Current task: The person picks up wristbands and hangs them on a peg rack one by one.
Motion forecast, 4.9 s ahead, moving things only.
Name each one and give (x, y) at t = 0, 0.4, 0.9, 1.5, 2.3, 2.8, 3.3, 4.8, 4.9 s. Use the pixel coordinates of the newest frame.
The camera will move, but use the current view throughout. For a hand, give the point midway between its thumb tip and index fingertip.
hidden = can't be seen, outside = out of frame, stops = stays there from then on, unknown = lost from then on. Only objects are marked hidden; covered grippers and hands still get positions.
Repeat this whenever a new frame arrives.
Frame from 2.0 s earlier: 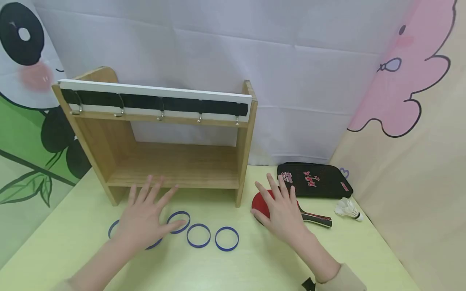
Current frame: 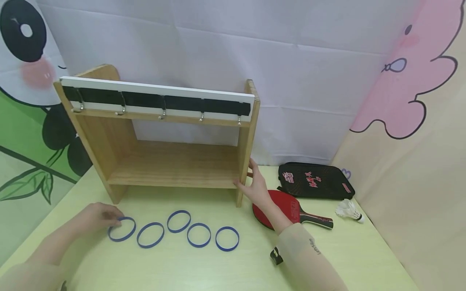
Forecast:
blue wristband: (122, 229) (123, 230) (123, 224) (123, 198) (91, 146) (77, 119) (81, 121) stops
left hand: (118, 221) (119, 221) (119, 211) (115, 187) (78, 133) (56, 104) (62, 112) (104, 137) (111, 144)

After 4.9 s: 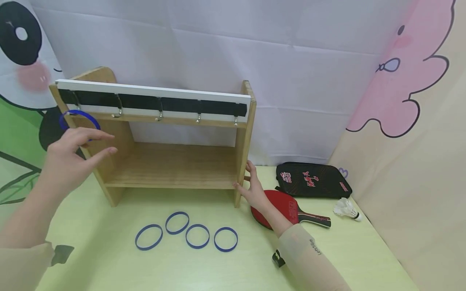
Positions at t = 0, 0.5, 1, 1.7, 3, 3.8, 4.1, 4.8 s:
blue wristband: (149, 237) (149, 237) (149, 237) (149, 237) (150, 221) (138, 186) (129, 165) (111, 122)
left hand: (108, 146) (140, 182) (151, 213) (146, 225) (146, 210) (128, 176) (119, 154) (94, 112)

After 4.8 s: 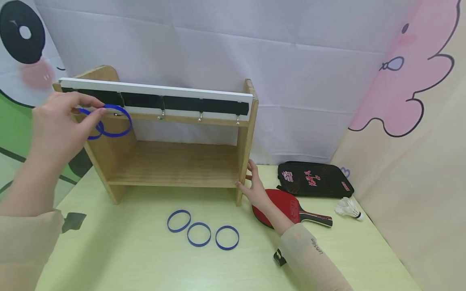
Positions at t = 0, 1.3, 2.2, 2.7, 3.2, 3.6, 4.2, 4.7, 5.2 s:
blue wristband: (114, 120) (127, 127) stops
blue wristband: (179, 221) (179, 221) (179, 221) (179, 221) (179, 221) (179, 220) (179, 221) (178, 218) (180, 208)
left hand: (97, 110) (123, 124) (163, 172) (176, 201) (176, 210) (174, 211) (173, 211) (176, 208) (173, 198)

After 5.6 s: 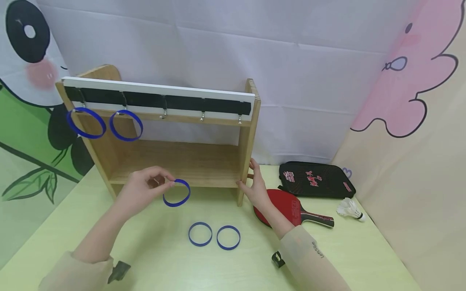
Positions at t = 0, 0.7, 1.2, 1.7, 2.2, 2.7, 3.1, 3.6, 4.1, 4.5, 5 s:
blue wristband: (176, 192) (170, 157) (169, 133) (168, 130) stops
left hand: (168, 182) (151, 144) (145, 125) (145, 127) (145, 129) (157, 142) (185, 171) (198, 192) (199, 207) (198, 216) (195, 223)

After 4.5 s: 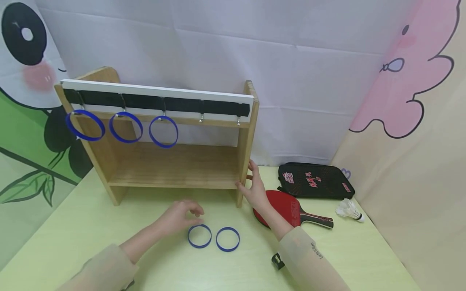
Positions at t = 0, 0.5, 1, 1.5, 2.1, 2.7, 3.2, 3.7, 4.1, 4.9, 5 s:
blue wristband: (199, 236) (199, 236) (200, 236) (198, 232) (196, 226) (194, 209) (193, 184) (197, 151) (197, 130) stops
left hand: (197, 218) (195, 224) (194, 226) (193, 221) (190, 214) (186, 199) (181, 173) (175, 143) (175, 133) (181, 143) (180, 143)

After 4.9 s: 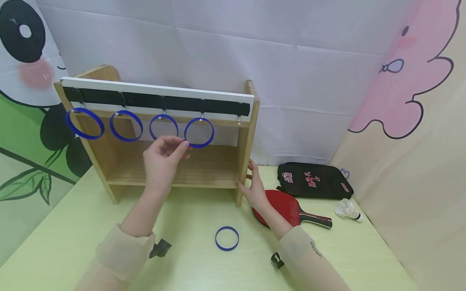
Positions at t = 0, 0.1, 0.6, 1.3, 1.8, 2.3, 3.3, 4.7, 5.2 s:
blue wristband: (227, 238) (227, 238) (227, 238) (227, 238) (227, 238) (227, 238) (226, 239) (226, 230) (225, 222)
left hand: (181, 142) (181, 143) (184, 157) (203, 195) (212, 214) (213, 231) (211, 236) (217, 223) (216, 214)

